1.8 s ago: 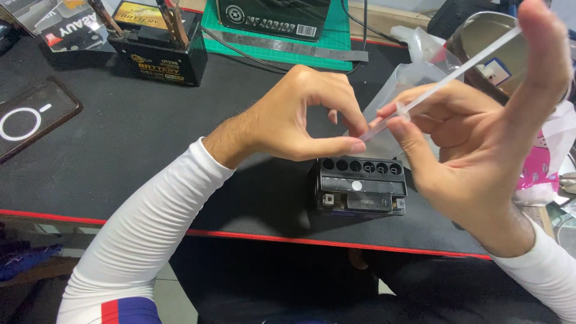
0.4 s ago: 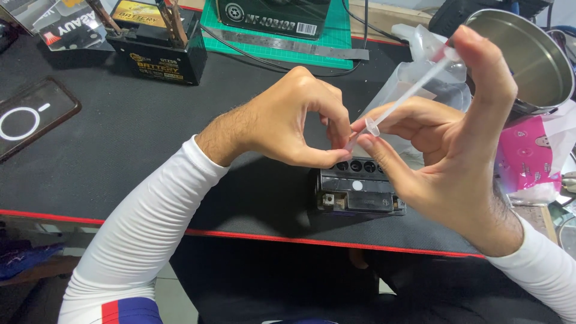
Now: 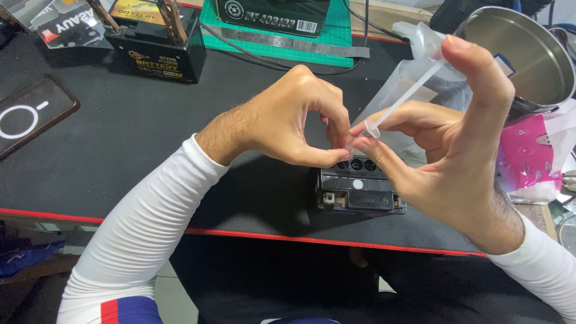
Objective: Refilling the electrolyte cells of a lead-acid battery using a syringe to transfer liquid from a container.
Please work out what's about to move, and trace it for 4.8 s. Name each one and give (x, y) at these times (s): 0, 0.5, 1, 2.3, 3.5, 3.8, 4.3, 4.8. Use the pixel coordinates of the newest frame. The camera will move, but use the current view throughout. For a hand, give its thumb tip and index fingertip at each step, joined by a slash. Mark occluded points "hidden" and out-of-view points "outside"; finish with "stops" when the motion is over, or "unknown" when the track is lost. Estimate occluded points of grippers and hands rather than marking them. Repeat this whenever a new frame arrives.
clear plastic syringe: (372, 129) (372, 126) (370, 125) (367, 132) (518, 85) (482, 84) hidden hidden
left hand: (352, 156)/(344, 153) (352, 156)/(348, 153) (352, 156)/(346, 153) (352, 157)/(344, 155) (392, 91)/(399, 77) (540, 109)/(513, 78) (438, 61)/(457, 62) (497, 60)/(462, 61)
right hand: (356, 138)/(446, 51) (360, 130)/(446, 72) (364, 135)/(427, 89) (366, 130)/(374, 119) (510, 74)/(549, 68) (477, 91)/(479, 83) (448, 85)/(460, 92) (446, 100)/(451, 97)

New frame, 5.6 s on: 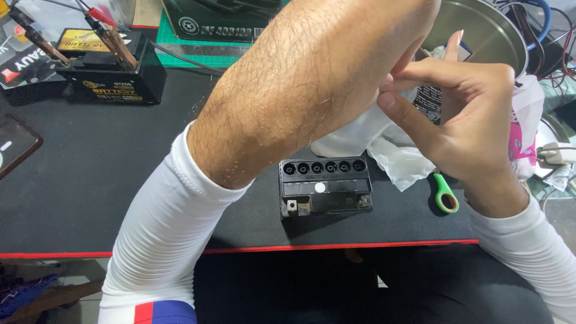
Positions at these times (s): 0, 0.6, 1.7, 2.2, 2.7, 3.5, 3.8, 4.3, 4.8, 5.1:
left hand: (400, 83)/(386, 80) (374, 65)/(377, 72) (377, 69)/(396, 56) (388, 48)/(389, 37) (387, 70)/(373, 55) (390, 63)/(403, 52) (397, 71)/(395, 60) (385, 72)/(383, 60) (393, 66)/(385, 57) (371, 70)/(383, 63)
right hand: (379, 92)/(383, 89) (373, 95)/(386, 99) (374, 91)/(388, 95) (371, 93)/(384, 98) (373, 100)/(379, 92) (366, 102)/(378, 102) (369, 99)/(379, 105) (369, 99)/(381, 105) (376, 97)/(386, 108) (377, 99)/(380, 104)

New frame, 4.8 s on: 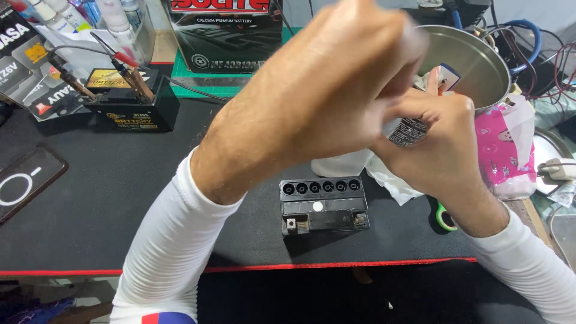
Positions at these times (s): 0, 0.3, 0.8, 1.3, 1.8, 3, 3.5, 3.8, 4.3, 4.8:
clear plastic syringe: hidden hidden hidden hidden hidden hidden hidden (391, 90) (468, 77) (430, 110)
left hand: (367, 101)/(355, 97) (347, 106)/(353, 102) (370, 95)/(375, 85) (376, 102)/(370, 91) (369, 97)/(382, 89) (366, 93)/(390, 85) (370, 80)/(418, 59) (427, 94)/(417, 42) (288, 111)/(272, 101) (287, 134)/(291, 146)
right hand: (361, 126)/(370, 135) (362, 127)/(364, 132) (357, 125)/(369, 135) (357, 125)/(363, 131) (363, 126)/(374, 133) (368, 124)/(380, 136) (369, 120)/(379, 136) (379, 125)/(385, 129) (501, 62)/(484, 68) (415, 109)/(423, 116)

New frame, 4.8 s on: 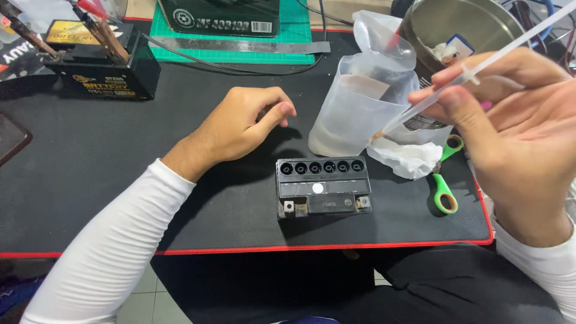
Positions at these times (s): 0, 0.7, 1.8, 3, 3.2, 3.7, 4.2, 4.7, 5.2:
clear plastic syringe: (459, 80) (417, 108) (402, 117) (396, 119) (395, 119) (397, 119) (396, 119) (394, 125) (386, 133)
left hand: (286, 104)/(290, 118) (287, 230)/(332, 158) (286, 230)/(334, 165) stops
right hand: (442, 78)/(450, 87) (400, 115)/(535, 17) (383, 136)/(481, 25) (378, 137)/(462, 44) (377, 136)/(459, 47) (383, 131)/(452, 63) (387, 126)/(442, 85) (386, 130)/(424, 113) (381, 131)/(408, 128)

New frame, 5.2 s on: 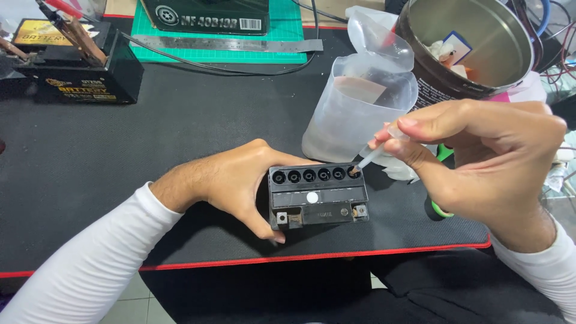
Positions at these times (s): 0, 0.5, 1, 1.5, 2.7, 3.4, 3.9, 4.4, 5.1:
clear plastic syringe: (385, 142) (383, 138) (475, 79) hidden hidden hidden hidden hidden hidden
left hand: (279, 245)/(331, 172) (279, 246)/(331, 170) (300, 144)/(313, 82) (413, 88)/(400, 72) (367, 98)/(354, 107) (352, 101)/(374, 109) (349, 96)/(367, 85) (349, 86)/(355, 76) (386, 70)/(373, 80)
right hand: (380, 140)/(409, 137) (376, 142)/(402, 119) (476, 66)/(498, 56) (386, 97)/(419, 67) (389, 105)/(388, 90) (378, 107)/(387, 109) (389, 123)/(394, 121) (384, 119)/(389, 118) (390, 114)/(384, 110)

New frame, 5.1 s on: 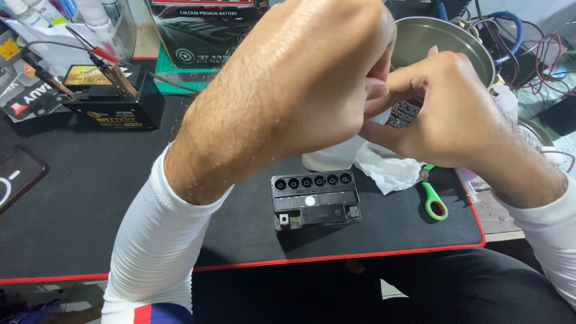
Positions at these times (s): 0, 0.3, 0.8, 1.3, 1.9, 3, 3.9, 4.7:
left hand: (348, 90)/(336, 98) (333, 96)/(327, 99) (346, 97)/(340, 101) (346, 87)/(342, 90) (373, 88)/(360, 84) (375, 83)/(374, 76) (368, 82)/(363, 87) (385, 81)/(371, 83)
right hand: (362, 124)/(356, 121) (355, 126)/(360, 124) (363, 122)/(363, 122) (360, 122)/(363, 121) (361, 124)/(369, 123) (355, 124)/(360, 121) stops

